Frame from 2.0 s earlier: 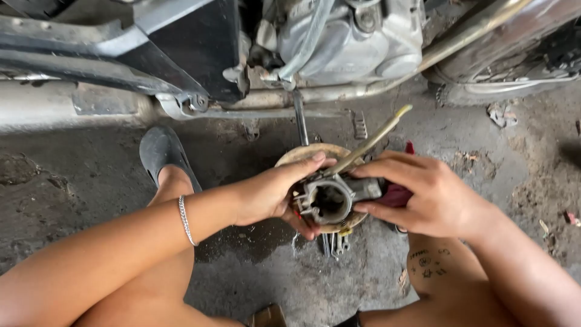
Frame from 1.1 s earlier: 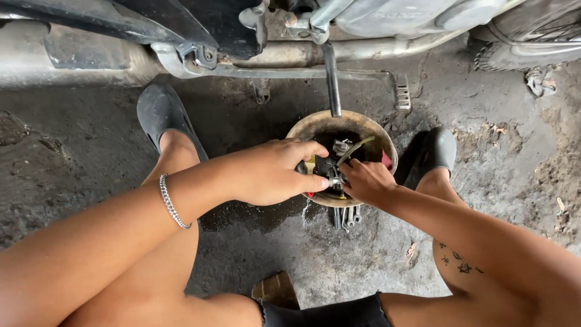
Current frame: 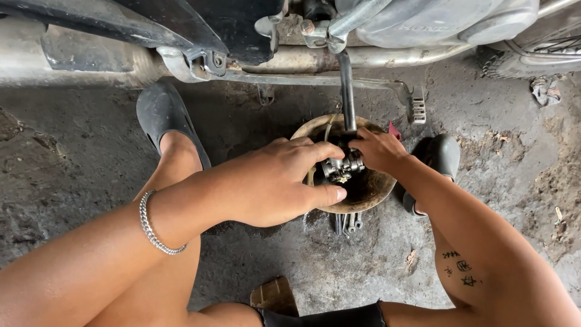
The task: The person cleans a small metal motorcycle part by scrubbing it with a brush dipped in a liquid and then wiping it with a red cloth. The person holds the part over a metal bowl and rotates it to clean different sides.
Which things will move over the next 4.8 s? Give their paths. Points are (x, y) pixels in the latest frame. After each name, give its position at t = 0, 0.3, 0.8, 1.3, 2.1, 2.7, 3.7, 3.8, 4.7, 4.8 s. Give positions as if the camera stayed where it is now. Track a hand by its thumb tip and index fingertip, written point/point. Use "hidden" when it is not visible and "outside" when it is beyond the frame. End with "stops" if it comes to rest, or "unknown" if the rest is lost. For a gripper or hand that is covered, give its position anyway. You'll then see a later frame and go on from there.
carburetor body with hose: (341, 166) (341, 169) (337, 174) (343, 174) (400, 203) (396, 225) (394, 212) (393, 187) (330, 186) (331, 181)
dark red cloth: (393, 133) (389, 140) (382, 152) (374, 166) (438, 201) (442, 233) (378, 185) (367, 197) (389, 181) (384, 183)
left hand: (342, 190)/(341, 156) (342, 190)/(341, 156) (342, 191)/(337, 157) (339, 188)/(340, 154) (353, 240)/(368, 138) (395, 282)/(404, 182) (388, 249)/(385, 168) (384, 242)/(382, 163) (320, 208)/(320, 174) (321, 203)/(319, 169)
right hand: (365, 152)/(346, 146) (353, 172)/(347, 149) (340, 169)/(343, 157) (348, 159)/(346, 144) (401, 184)/(366, 166) (405, 208)/(392, 202) (450, 242)/(403, 221) (439, 236)/(393, 230) (363, 169)/(366, 145) (353, 171)/(359, 144)

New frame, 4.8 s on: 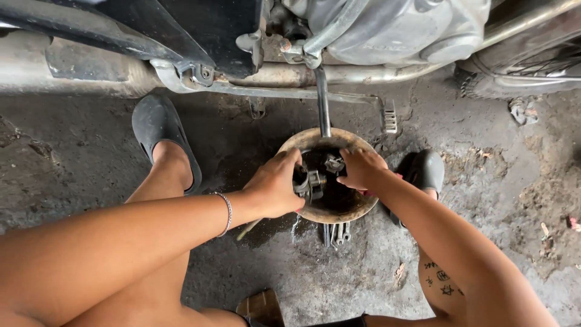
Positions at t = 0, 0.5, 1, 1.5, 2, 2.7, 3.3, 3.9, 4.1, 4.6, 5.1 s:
carburetor body with hose: (310, 183) (310, 162) (333, 174) (338, 179) (335, 170) (333, 169) stops
metal carburetor float bowl: (334, 164) (324, 164) (377, 154) (390, 159) (389, 160) (260, 184) (238, 163) (248, 159) (272, 177) (284, 167) (259, 166)
dark red cloth: (368, 191) (375, 187) (384, 181) (393, 188) (390, 187) (292, 199) (293, 185) (313, 93) (309, 84) (302, 87) (310, 88)
left hand: (302, 206)/(300, 174) (307, 181)/(300, 153) (316, 179)/(331, 156) (325, 176)/(340, 165) (312, 175)/(331, 155) (247, 142)/(282, 157) (235, 120)/(258, 143) (246, 120)/(267, 140) (272, 144)/(293, 149) (281, 131)/(299, 135) (259, 126)/(283, 147)
right hand: (338, 180)/(343, 153) (328, 170)/(332, 152) (369, 171)/(383, 151) (383, 180)/(394, 147) (380, 179)/(393, 146) (269, 204)/(263, 160) (301, 203)/(290, 155) (334, 97)/(330, 81) (310, 68)/(316, 60) (295, 122)/(321, 70) (336, 186)/(344, 193)

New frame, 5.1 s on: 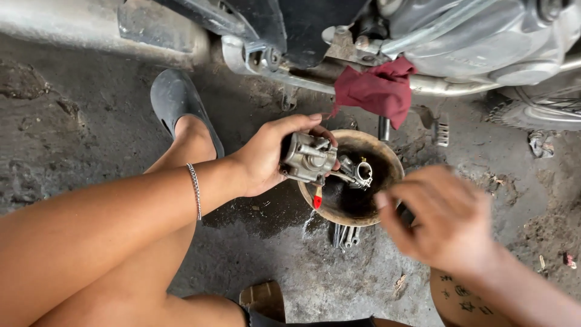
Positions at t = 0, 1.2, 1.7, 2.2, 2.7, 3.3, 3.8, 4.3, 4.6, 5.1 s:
metal carburetor float bowl: (310, 158) (303, 149) (308, 150) (317, 146) (341, 154) (344, 161) (339, 164) (346, 160) (345, 163) (344, 167)
paintbrush with red-tipped handle: (318, 196) (280, 184) (274, 209) (411, 193) (387, 211) (393, 228) (397, 232) (379, 219) (406, 225) (437, 223)
left hand: (316, 119)/(334, 143) (306, 105)/(325, 130) (308, 103)/(327, 127) (314, 102)/(326, 124) (351, 111)/(366, 145) (343, 124)/(352, 137) (338, 126)/(348, 146) (342, 122)/(346, 140) (338, 129)/(356, 138) (350, 131)/(375, 149)
right hand: (385, 190)/(389, 198) (275, 200)/(274, 195) (278, 219)/(271, 215) (441, 203)/(436, 189) (412, 306)/(383, 244) (411, 294)/(396, 263) (414, 290)/(400, 266) (394, 267)/(385, 245) (414, 261)/(412, 255) (423, 245)/(428, 248)

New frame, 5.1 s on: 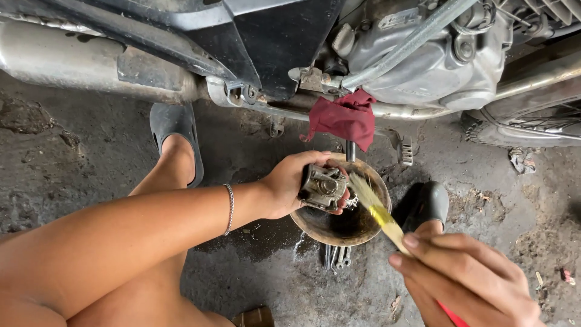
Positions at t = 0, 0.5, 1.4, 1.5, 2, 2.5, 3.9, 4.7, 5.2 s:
metal carburetor float bowl: (324, 188) (324, 185) (317, 188) (317, 189) (320, 188) (319, 183) (315, 194) (317, 214) (320, 218)
paintbrush with red-tipped handle: (396, 234) (357, 229) (346, 238) (349, 244) (345, 234) (348, 238) (353, 246) (374, 240) (378, 237)
left hand: (327, 155)/(351, 171) (323, 149)/(326, 163) (308, 159)/(344, 156) (309, 156)/(341, 157) (313, 155)/(327, 172) (321, 151)/(334, 169) (338, 163)/(355, 179) (344, 175)/(351, 212) (348, 180)/(349, 218)
right hand: (388, 257)/(392, 258) (360, 271)/(357, 259) (355, 271)/(349, 263) (364, 288)/(350, 272) (356, 272)/(351, 257) (354, 280)/(353, 270) (356, 296)/(360, 289) (379, 281)/(379, 274) (389, 262)/(383, 259)

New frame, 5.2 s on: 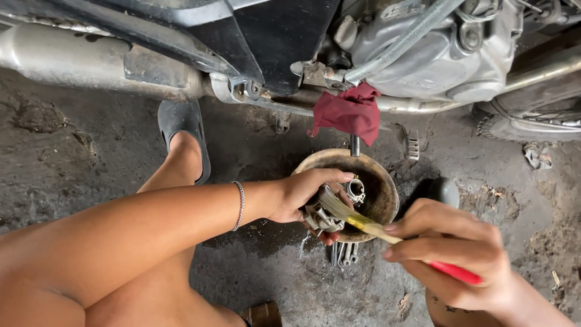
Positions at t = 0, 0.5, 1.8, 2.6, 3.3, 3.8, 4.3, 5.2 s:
metal carburetor float bowl: (324, 213) (303, 183) (301, 159) (340, 179) (326, 215) (331, 216) (327, 212) (335, 216)
paintbrush with red-tipped handle: (381, 232) (402, 213) (330, 210) (455, 201) (398, 241) (396, 237) (394, 238) (403, 244)
left hand: (352, 176)/(353, 214) (321, 146)/(332, 182) (312, 126)/(326, 147) (351, 145)/(365, 167) (352, 141)/(371, 214) (352, 144)/(366, 210) (349, 133)/(367, 203) (351, 136)/(384, 197)
right hand: (393, 256)/(386, 254) (406, 226)/(404, 214) (330, 217)/(318, 208) (448, 215)/(455, 207) (403, 265)/(401, 258) (409, 262)/(401, 258) (408, 269)/(399, 261) (406, 266)/(400, 264)

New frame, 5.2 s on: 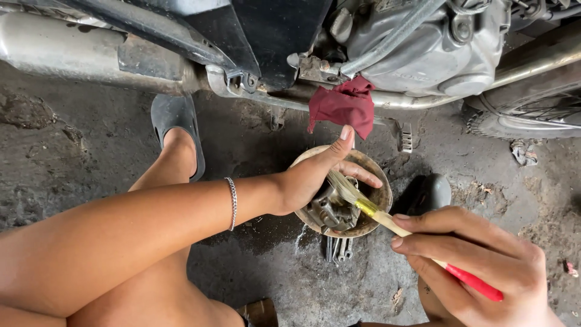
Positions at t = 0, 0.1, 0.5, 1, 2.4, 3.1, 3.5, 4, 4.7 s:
metal carburetor float bowl: (333, 207) (331, 203) (336, 202) (333, 199) (337, 187) (338, 188) (339, 192) (340, 178) (354, 176)
paintbrush with red-tipped handle: (399, 231) (407, 233) (411, 228) (416, 244) (393, 256) (426, 243) (411, 236) (455, 215) (431, 238)
left hand: (348, 128)/(380, 188) (343, 128)/(376, 187) (350, 131)/(375, 200) (344, 135)/(364, 200) (335, 122)/(359, 177) (343, 126)/(361, 176) (364, 151)/(370, 179) (357, 139)/(373, 163) (365, 140)/(384, 154)
right hand: (403, 251)/(397, 250) (407, 261)/(407, 252) (412, 251)/(413, 242) (424, 274)/(412, 267) (410, 311)/(400, 293) (425, 276)/(420, 276) (405, 261)/(404, 253) (462, 237)/(438, 215) (422, 276)/(423, 258)

